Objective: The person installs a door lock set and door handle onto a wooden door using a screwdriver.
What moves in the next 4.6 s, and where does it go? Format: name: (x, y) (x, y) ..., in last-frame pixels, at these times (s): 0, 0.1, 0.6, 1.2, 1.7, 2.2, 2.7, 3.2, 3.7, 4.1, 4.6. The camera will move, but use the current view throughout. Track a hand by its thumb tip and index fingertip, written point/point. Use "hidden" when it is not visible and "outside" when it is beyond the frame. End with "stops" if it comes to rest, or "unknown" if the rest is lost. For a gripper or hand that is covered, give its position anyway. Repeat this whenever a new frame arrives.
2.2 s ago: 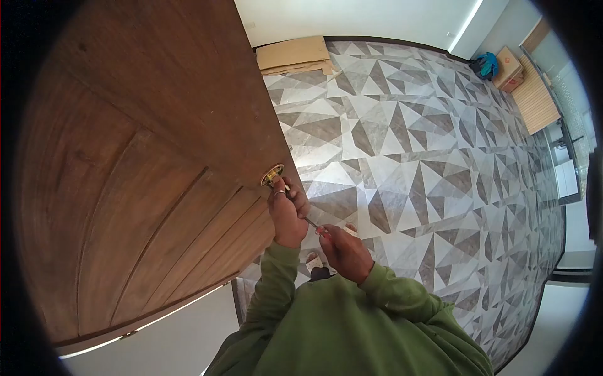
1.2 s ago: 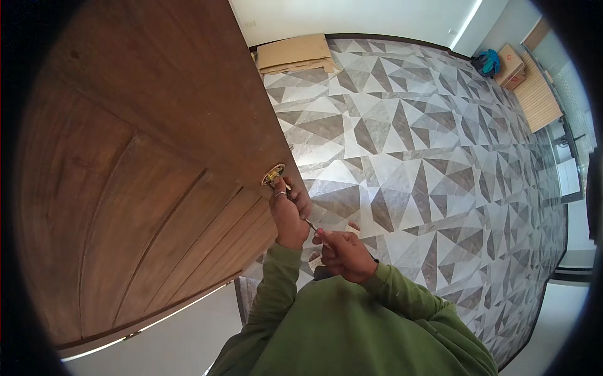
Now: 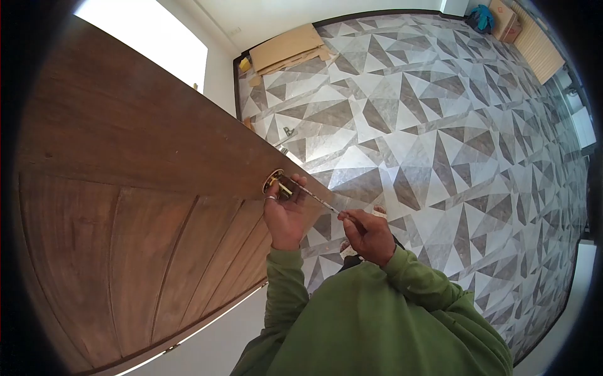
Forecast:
red-handled screwdriver: (329, 207) (329, 207) (330, 207) (324, 208) (322, 205) (320, 211) (318, 208) (313, 204) (308, 179) (396, 123) (285, 88)
wooden panel door: (155, 211) (156, 212) (156, 211) (156, 211) (157, 211) (156, 210) (160, 212) (154, 217) (146, 236) (160, 249) (215, 281)
left hand: (272, 185)/(283, 176) (272, 185)/(283, 177) (272, 184)/(285, 178) (274, 179)/(289, 180) (275, 179)/(289, 182) (276, 178)/(290, 180) (274, 179)/(288, 179) (268, 176)/(281, 177) (247, 170)/(256, 167) (243, 164)/(253, 168) (240, 163)/(252, 171)
right hand: (345, 224)/(342, 216) (346, 223)/(343, 216) (345, 223)/(344, 211) (336, 225)/(336, 208) (342, 220)/(340, 209) (343, 218)/(339, 214) (334, 221)/(330, 224) (324, 216)/(323, 213) (329, 185)/(321, 201) (402, 136)/(398, 143) (294, 91)/(294, 97)

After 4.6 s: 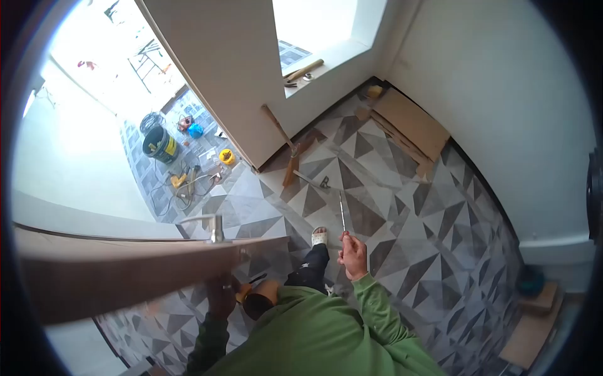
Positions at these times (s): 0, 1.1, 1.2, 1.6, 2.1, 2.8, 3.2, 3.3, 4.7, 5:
red-handled screwdriver: (344, 226) (337, 67) (332, 64) (328, 62) stops
wooden panel door: (141, 266) (155, 289) stops
round silver lock cover plate: (307, 77) (307, 77) (307, 77) (307, 77) (307, 77) (309, 79) (329, 84) (334, 94) (257, 230) (234, 211)
left hand: (226, 271)/(230, 275) (304, 239)/(282, 240) (297, 220)/(266, 235) (351, 180)/(334, 199) (359, 196)/(340, 207) (368, 199)/(351, 206) (341, 123)/(323, 122) (343, 106)/(322, 105) (253, 231)/(252, 236) (228, 212)/(235, 215)
right hand: (345, 235)/(339, 237) (333, 73)/(335, 76) (329, 72)/(333, 74) (325, 70)/(330, 71) (328, 69)/(335, 67) (310, 81)/(309, 81) (330, 78)/(326, 83) (335, 86)/(328, 94) (234, 179)/(238, 177) (219, 166)/(223, 164)

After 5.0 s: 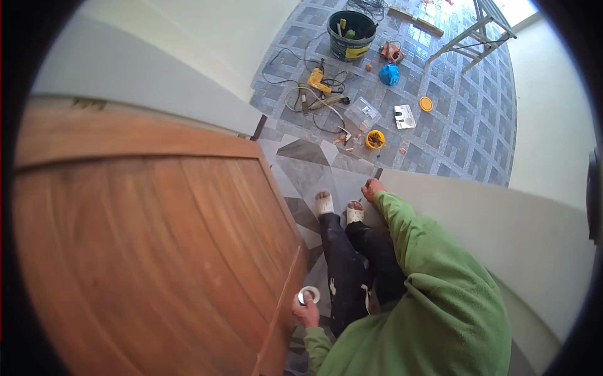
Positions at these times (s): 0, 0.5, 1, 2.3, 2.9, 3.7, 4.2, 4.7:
wooden panel door: (165, 244) (165, 244) (165, 244) (165, 244) (165, 244) (276, 232) (335, 273) (324, 308)
round silver lock cover plate: (309, 296) (341, 195) (322, 179) (336, 323) outside outside outside outside
silver lever door handle: (345, 134) (345, 134) (345, 131) (327, 237) outside outside outside outside
left hand: (306, 291)/(305, 293) (339, 189)/(341, 194) (316, 175)/(320, 182) (326, 320)/(335, 315) outside outside outside outside
right hand: (361, 188)/(365, 189) (352, 150)/(359, 141) (343, 138)/(350, 129) (324, 249)/(317, 235) outside outside outside outside

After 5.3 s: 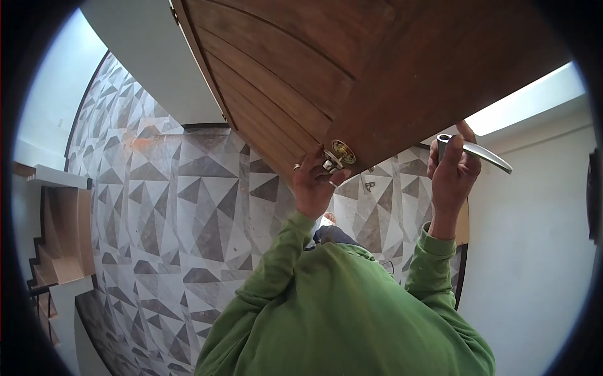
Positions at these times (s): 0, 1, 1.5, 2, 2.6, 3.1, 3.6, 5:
wooden panel door: (344, 66) (343, 75) (340, 78) (342, 80) (340, 79) (338, 82) (306, 76) (262, 16)
silver lever door handle: (473, 149) (470, 144) (469, 145) (470, 146) (471, 146) (470, 146) (466, 147) (450, 132)
left hand: (346, 173)/(323, 145) (350, 176)/(326, 146) (348, 174)/(324, 145) (350, 169)/(329, 149) (356, 164)/(338, 145) (352, 153)/(342, 146) (341, 144)/(343, 145) (330, 138)/(339, 147)
right hand: (454, 132)/(450, 115) (432, 125)/(426, 120) (432, 123)/(425, 124) (430, 125)/(425, 120) (429, 126)/(427, 116) (429, 127)/(426, 117) (426, 132)/(426, 123) (423, 133)/(413, 133)

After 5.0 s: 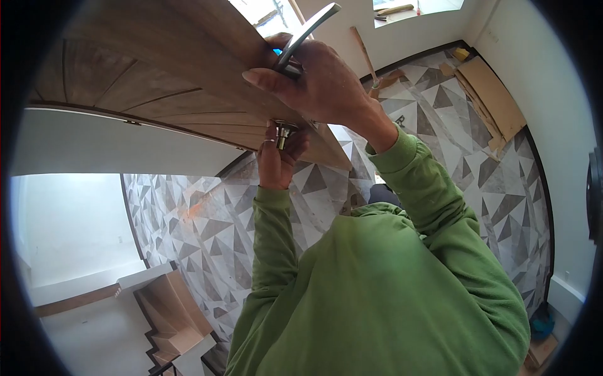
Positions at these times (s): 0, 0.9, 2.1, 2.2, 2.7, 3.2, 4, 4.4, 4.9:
wooden panel door: (174, 80) (181, 60) (163, 10) (169, 8) (173, 6) (168, 16) (174, 58) (188, 63) (189, 65)
round silver lock cover plate: (285, 129) (283, 136) (273, 138) (275, 138) (274, 140) (273, 142) (283, 131) (290, 131) (279, 137)
silver lever door handle: (300, 39) (279, 41) (249, 11) (250, 10) (243, 10) (246, 12) (248, 31) (259, 31) (284, 42)
left hand: (268, 124)/(287, 123) (268, 122)/(286, 119) (262, 116)/(275, 113) (262, 115)/(276, 111) (283, 123)/(274, 116) (272, 126)/(272, 115) (270, 127)/(278, 123) (274, 126)/(280, 124) (285, 128)/(277, 128)
right hand: (249, 81)/(275, 76) (252, 79)/(272, 66) (264, 63)/(256, 58) (264, 64)/(256, 61) (260, 66)/(252, 57) (263, 67)/(256, 57) (248, 83)/(261, 71) (253, 86)/(269, 71) (251, 91)/(270, 70)

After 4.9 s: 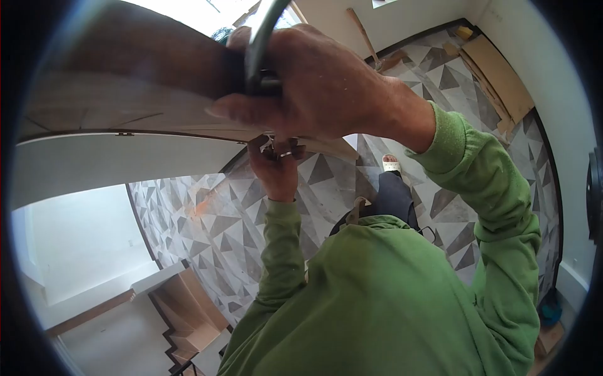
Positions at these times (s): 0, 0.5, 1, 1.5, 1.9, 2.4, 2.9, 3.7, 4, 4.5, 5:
wooden panel door: (155, 85) (171, 105) (184, 107) (189, 92) (206, 99) (217, 94) (214, 81) (291, 134) (283, 135) (267, 131) (271, 126)
round silver lock cover plate: (275, 144) (282, 132) (281, 135) (285, 134) (290, 129) (293, 122) (287, 128) (277, 105) (277, 109) (277, 110) (261, 158)
silver lever door handle: (260, 42) (295, 21) (314, 23) (308, 26) (312, 23) (329, 9) (353, 33) (356, 88) (358, 89) (362, 88) (364, 88)
left hand: (281, 134)/(273, 134) (295, 131)/(266, 123) (301, 133)/(274, 124) (301, 133)/(273, 126) (310, 129)/(277, 124) (312, 124)/(277, 116) (304, 130)/(264, 118) (296, 110)/(260, 108) (293, 114)/(266, 109) (297, 115)/(262, 109) (282, 158)/(246, 155)
right hand: (223, 117)/(248, 80) (227, 92)/(262, 55) (247, 80)/(272, 50) (242, 91)/(266, 57) (250, 71)/(268, 47) (265, 51)/(283, 33) (324, 29)/(313, 45) (342, 78)/(338, 91) (345, 80)/(340, 94) (346, 80)/(340, 87) (343, 84)/(339, 81)

